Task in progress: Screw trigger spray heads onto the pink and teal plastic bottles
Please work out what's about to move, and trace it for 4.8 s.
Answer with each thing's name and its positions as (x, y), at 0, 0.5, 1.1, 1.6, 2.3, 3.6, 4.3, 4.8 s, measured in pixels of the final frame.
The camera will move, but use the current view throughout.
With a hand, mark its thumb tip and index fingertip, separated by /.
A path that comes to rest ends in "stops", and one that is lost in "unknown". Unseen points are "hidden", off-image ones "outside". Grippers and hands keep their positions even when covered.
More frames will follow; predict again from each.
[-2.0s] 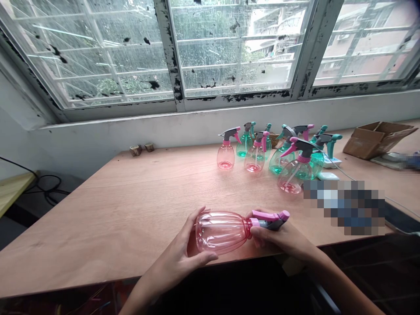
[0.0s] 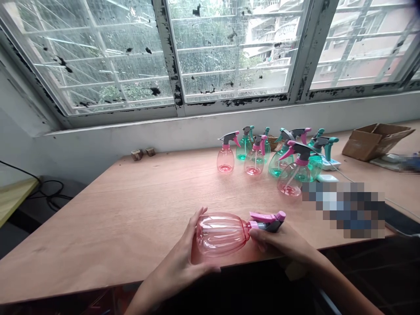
pink plastic bottle: (222, 234) (223, 234) (222, 235) (225, 237) (227, 228) (243, 172) stops
pink and grey trigger spray head: (268, 221) (269, 221) (269, 223) (270, 219) (264, 202) (245, 146) stops
left hand: (217, 264)/(202, 209) (215, 258)/(204, 210) (212, 250)/(204, 210) (221, 262)/(210, 215) (220, 253)/(207, 210) (192, 232)/(194, 214) (194, 236)/(195, 218) (195, 246)/(204, 233)
right hand: (247, 230)/(261, 243) (248, 227)/(261, 248) (248, 229)/(259, 237) (251, 219)/(263, 239) (255, 213)/(252, 216) (259, 218)/(256, 199) (260, 218)/(255, 204) (298, 168)/(295, 164)

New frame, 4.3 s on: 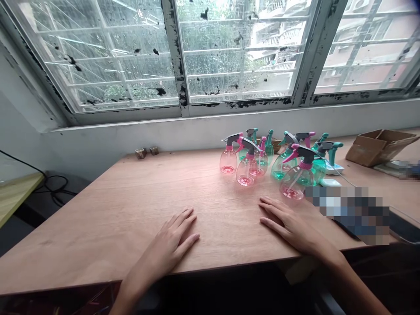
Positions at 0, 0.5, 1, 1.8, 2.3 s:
pink plastic bottle: (294, 184) (294, 184) (277, 185) (232, 214) (198, 236)
left hand: (197, 235)/(198, 217) (198, 245)/(208, 232) (259, 223)/(244, 185) unknown
right hand: (263, 220)/(258, 205) (303, 171)/(300, 167) (277, 157)/(289, 160) unknown

